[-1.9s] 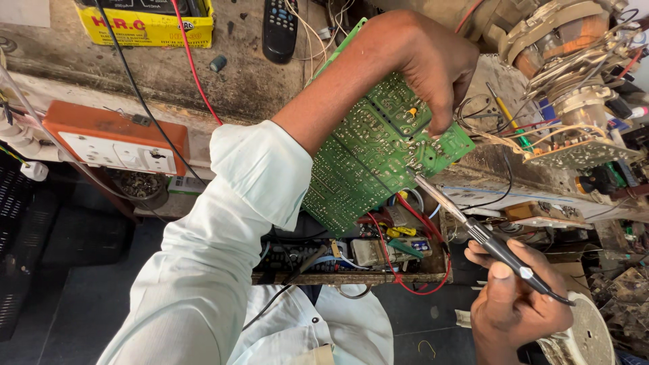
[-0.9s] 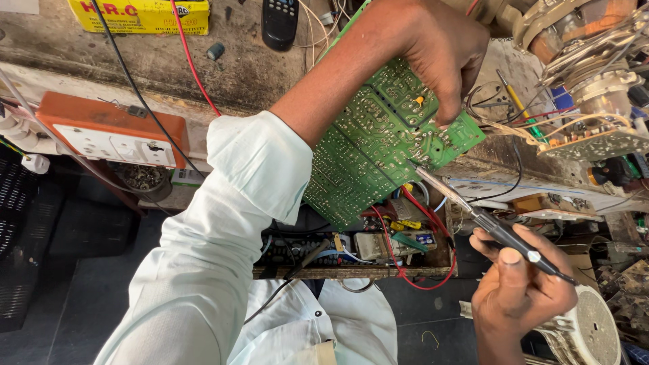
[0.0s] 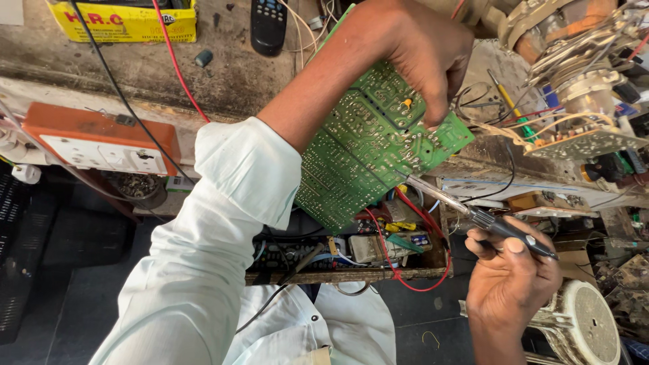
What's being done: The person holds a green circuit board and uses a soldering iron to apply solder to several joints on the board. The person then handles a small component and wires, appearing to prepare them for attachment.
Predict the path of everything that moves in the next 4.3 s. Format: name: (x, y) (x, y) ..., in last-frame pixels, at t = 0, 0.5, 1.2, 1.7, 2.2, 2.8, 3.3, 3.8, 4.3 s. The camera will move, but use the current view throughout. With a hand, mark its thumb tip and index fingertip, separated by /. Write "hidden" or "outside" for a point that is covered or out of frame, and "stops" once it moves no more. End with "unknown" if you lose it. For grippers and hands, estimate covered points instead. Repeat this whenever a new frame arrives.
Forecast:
green circuit board: (361, 128) (360, 131) (361, 131) (363, 131) (361, 131) (362, 129) (362, 129) (355, 130) (381, 136)
black-handled soldering iron: (476, 215) (518, 208) (520, 194) (518, 195) (516, 196) (515, 198) (515, 198) (526, 204) (599, 249)
left hand: (426, 122)/(430, 105) (427, 120)/(437, 112) (427, 120)/(441, 114) (427, 121)/(439, 114) (426, 120)/(440, 113) (426, 121)/(437, 111) (425, 118)/(433, 110) (423, 119)/(436, 110) (428, 106)/(465, 61)
right hand: (514, 241)/(509, 225) (557, 241)/(554, 226) (553, 225)/(552, 208) (549, 225)/(550, 210) (549, 226)/(552, 208) (549, 225)/(551, 209) (553, 224)/(555, 210) (563, 239)/(562, 221) (634, 298)/(613, 282)

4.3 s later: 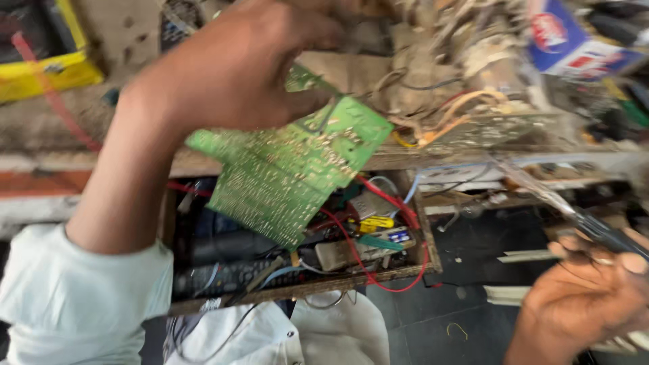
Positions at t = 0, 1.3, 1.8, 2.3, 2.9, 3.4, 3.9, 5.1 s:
green circuit board: (284, 145) (269, 134) (274, 133) (276, 132) (279, 132) (279, 137) stops
black-handled soldering iron: (588, 224) (412, 221) (397, 217) (393, 213) (435, 200) (463, 197) (457, 196) (431, 196)
left hand: (330, 104)/(353, 49) (244, 268)/(249, 229) (242, 268)/(250, 229) (243, 269)/(250, 228) (238, 270)/(250, 228) (238, 271)/(248, 230) (228, 273)/(247, 231) (231, 281)/(246, 234)
right hand: (633, 277)/(608, 259) (444, 255)/(449, 228) (419, 248)/(432, 223) (419, 243)/(429, 219) (477, 228)/(469, 209) (503, 236)/(500, 213) (496, 234)/(497, 210) (466, 225)/(465, 207)

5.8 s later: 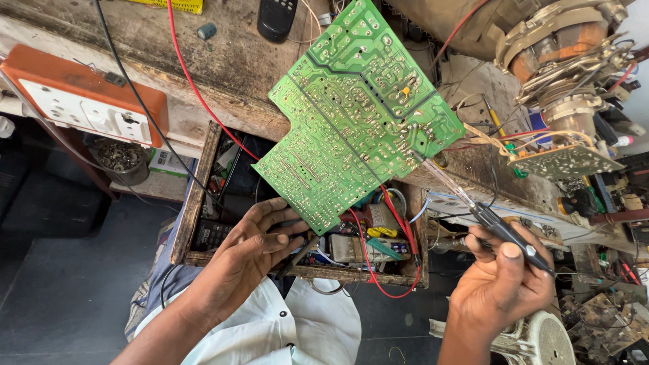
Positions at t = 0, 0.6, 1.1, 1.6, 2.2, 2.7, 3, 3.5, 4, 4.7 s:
black-handled soldering iron: (480, 211) (464, 224) (453, 230) (458, 230) (460, 230) (459, 226) (465, 225) (467, 221) (476, 221) (470, 221)
right hand: (511, 242)/(511, 229) (485, 263)/(503, 242) (464, 264)/(486, 252) (468, 266)/(490, 252) (470, 265)/(493, 251) (469, 262)/(489, 248) (485, 263)/(506, 246) (484, 255)/(505, 242) (501, 257)/(510, 242) (491, 257)/(500, 243)

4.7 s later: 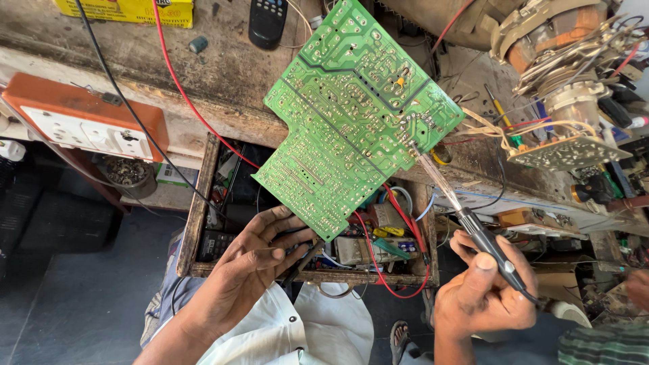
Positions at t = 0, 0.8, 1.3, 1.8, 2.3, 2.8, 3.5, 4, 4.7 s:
right hand: (490, 254)/(499, 239) (473, 251)/(493, 238) (480, 254)/(496, 241) (473, 252)/(498, 237) (476, 255)/(496, 243) (480, 254)/(495, 237) (491, 248)/(505, 232) stops

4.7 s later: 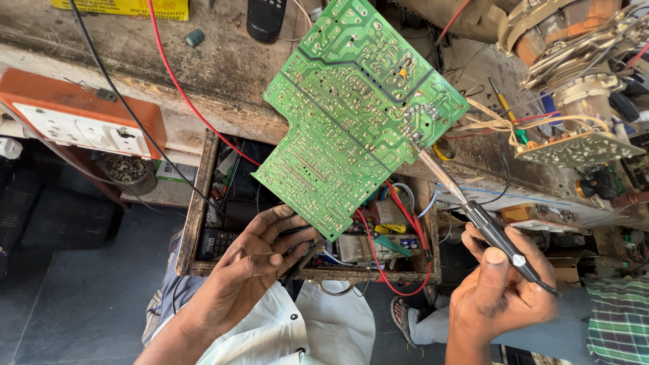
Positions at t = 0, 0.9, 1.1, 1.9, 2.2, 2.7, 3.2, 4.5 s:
black-handled soldering iron: (476, 211) (479, 210) (479, 209) (480, 211) (480, 214) (470, 215) (470, 217) (515, 225)
right hand: (494, 246)/(509, 232) (498, 244)/(511, 228) (497, 242)/(512, 227) (498, 247)/(510, 231) (501, 249)/(507, 231) (489, 248)/(503, 231) (487, 250)/(502, 235) (553, 267)/(552, 252)

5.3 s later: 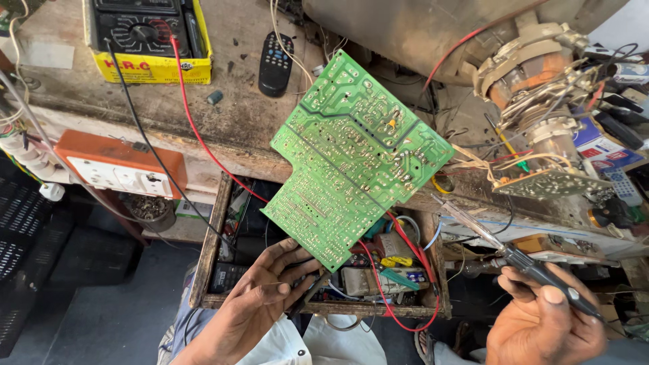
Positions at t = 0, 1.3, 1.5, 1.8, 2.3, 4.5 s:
green circuit board: (354, 159) (322, 152) (302, 150) (297, 153) (308, 154) (345, 147)
black-handled soldering iron: (510, 253) (571, 250) (556, 245) (552, 247) (552, 246) hidden
left hand: (279, 285)/(295, 243) (265, 280)/(283, 244) (241, 265)/(264, 250) (241, 266)/(267, 251) (246, 266)/(274, 253) (275, 287)/(291, 240)
right hand: (550, 289)/(540, 273) (592, 262)/(592, 260) (567, 250)/(569, 248) (561, 250)/(563, 249) (562, 249)/(563, 247) (563, 289)/(547, 270)

